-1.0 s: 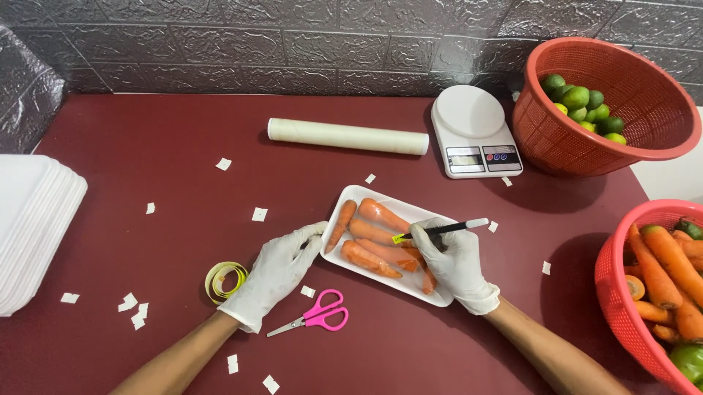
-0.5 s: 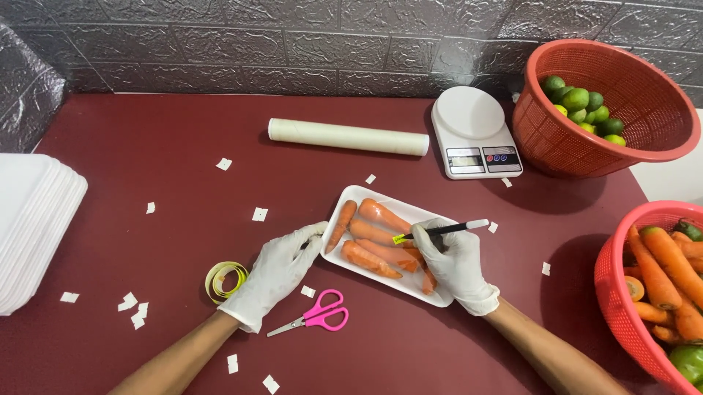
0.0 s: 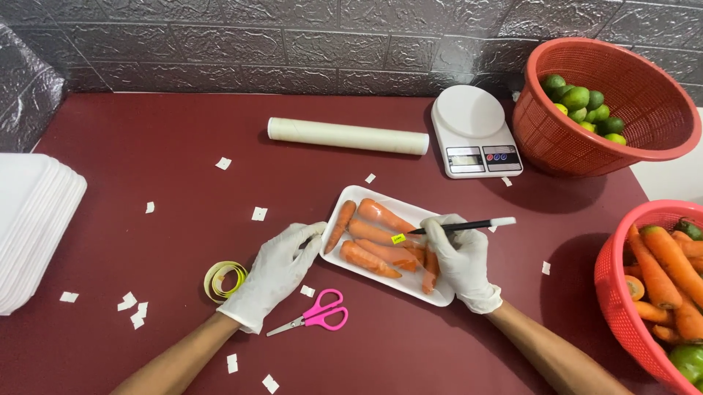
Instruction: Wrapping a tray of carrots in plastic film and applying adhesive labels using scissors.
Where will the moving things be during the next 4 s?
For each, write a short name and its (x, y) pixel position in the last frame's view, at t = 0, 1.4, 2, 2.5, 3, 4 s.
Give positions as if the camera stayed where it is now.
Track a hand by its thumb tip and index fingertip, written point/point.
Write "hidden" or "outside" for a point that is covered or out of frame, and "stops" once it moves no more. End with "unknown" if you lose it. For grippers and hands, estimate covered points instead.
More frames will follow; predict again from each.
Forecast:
black pen with white end: (461, 226) (404, 328) (364, 260) (317, 214) hidden hidden
left hand: (319, 241)/(326, 226) (348, 303)/(361, 286) (331, 257)/(339, 248) (303, 235)/(288, 224) (321, 247)/(317, 243) (310, 231)/(332, 221)
right hand: (429, 223)/(426, 225) (393, 304)/(378, 309) (382, 272)/(389, 254) (434, 201)/(429, 219) (437, 212)/(431, 213) (427, 214)/(413, 213)

